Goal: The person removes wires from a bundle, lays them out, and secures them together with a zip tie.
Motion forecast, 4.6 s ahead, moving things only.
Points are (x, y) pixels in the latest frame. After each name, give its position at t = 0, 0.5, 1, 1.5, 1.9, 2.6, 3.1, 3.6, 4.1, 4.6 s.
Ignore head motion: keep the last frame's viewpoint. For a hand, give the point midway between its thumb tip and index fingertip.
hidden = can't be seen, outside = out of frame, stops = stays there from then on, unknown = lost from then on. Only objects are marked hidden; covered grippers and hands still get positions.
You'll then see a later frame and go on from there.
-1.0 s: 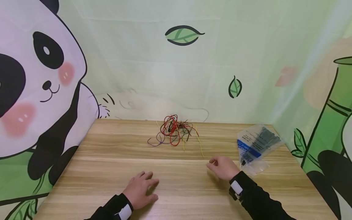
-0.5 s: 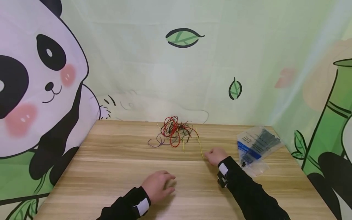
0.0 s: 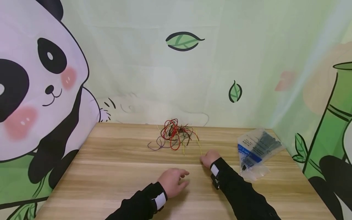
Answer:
yellow wire: (197, 137) (195, 138) (192, 140) (190, 142) (189, 143) (189, 145) (188, 146) (195, 149) (194, 153) (191, 154)
left hand: (185, 173) (188, 164) (188, 158) (185, 162) (181, 163) (179, 169) (175, 169) (173, 173) (170, 178) (165, 179)
right hand: (200, 156) (195, 157) (188, 156) (184, 159) (181, 160) (180, 160) (179, 159) (181, 158) (184, 156) (186, 154)

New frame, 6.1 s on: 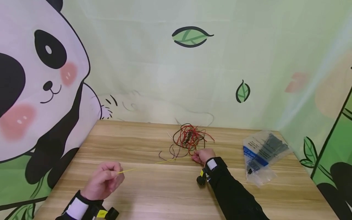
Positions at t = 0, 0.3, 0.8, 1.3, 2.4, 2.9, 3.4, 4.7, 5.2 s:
yellow wire: (171, 159) (152, 159) (132, 158) (125, 158) (158, 157) (162, 155) (172, 165) (174, 177) (176, 177)
tangled bundle of red and black wires: (189, 137) (194, 138) (197, 138) (197, 139) (190, 140) (189, 141) (193, 140) stops
left hand: (119, 171) (92, 165) (47, 168) (25, 168) (155, 167) (158, 169) (122, 157) (106, 164) (105, 167)
right hand: (191, 149) (191, 148) (190, 147) (191, 148) (189, 138) (192, 133) (208, 150) (249, 160) (252, 161)

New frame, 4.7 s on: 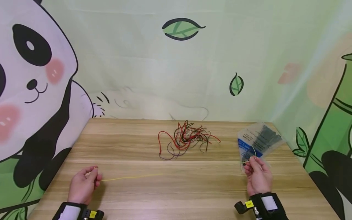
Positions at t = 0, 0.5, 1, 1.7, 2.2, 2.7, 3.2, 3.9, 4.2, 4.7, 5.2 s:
yellow wire: (169, 174) (171, 173) (170, 173) (170, 174) (172, 173) (171, 180) (172, 182) (181, 210) outside stops
left hand: (100, 163) (99, 166) (97, 163) (95, 163) (95, 164) (91, 162) (86, 171) (102, 168) (112, 169) (142, 176) (167, 206)
right hand: (244, 153) (246, 154) (244, 155) (244, 153) (248, 157) (244, 161) (250, 175) (246, 180) (246, 180) (246, 178) (196, 197)

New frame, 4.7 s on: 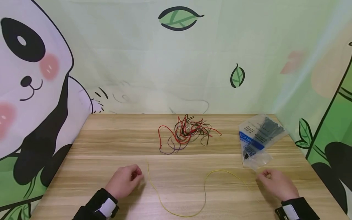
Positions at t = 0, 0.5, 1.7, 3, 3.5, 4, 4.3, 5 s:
yellow wire: (193, 215) (192, 215) (182, 192) stops
purple wire: (173, 149) (173, 149) (173, 149) (173, 149) (173, 144) (168, 159) (166, 159) (161, 157)
left hand: (143, 171) (168, 200) (150, 179) (159, 158) (158, 156) (162, 157) (157, 160) (132, 163)
right hand: (248, 172) (197, 191) (196, 179) (165, 152) stops

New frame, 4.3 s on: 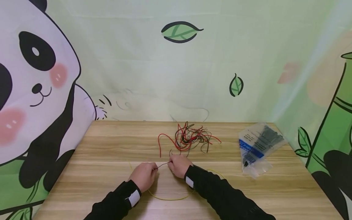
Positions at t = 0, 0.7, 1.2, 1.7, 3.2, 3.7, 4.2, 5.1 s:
purple wire: (166, 163) (161, 161) (160, 168) (159, 166) (141, 167) (136, 171) (142, 188) (157, 174)
left hand: (157, 166) (133, 168) (126, 169) (115, 172) (79, 183) (66, 183) (85, 171) (88, 160)
right hand: (168, 160) (167, 159) (168, 164) (173, 163) (192, 153) (192, 153) (193, 152) (217, 167)

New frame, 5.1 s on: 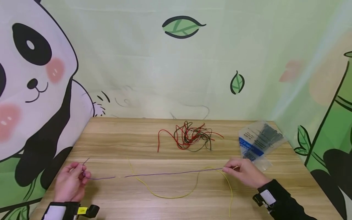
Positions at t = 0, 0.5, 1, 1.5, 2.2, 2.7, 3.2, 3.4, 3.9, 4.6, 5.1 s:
purple wire: (159, 174) (161, 176) (163, 177) (165, 178) (166, 175) (168, 175) (170, 174) (170, 176) (168, 176) (161, 158) (161, 157)
left hand: (87, 158) (92, 158) (89, 158) (93, 158) (94, 158) (95, 158) (102, 157) (103, 160) (103, 170) (106, 171) (134, 168)
right hand: (218, 166) (222, 170) (229, 174) (235, 174) (238, 175) (239, 178) (241, 179) (239, 180) (233, 182) (227, 182) (188, 188)

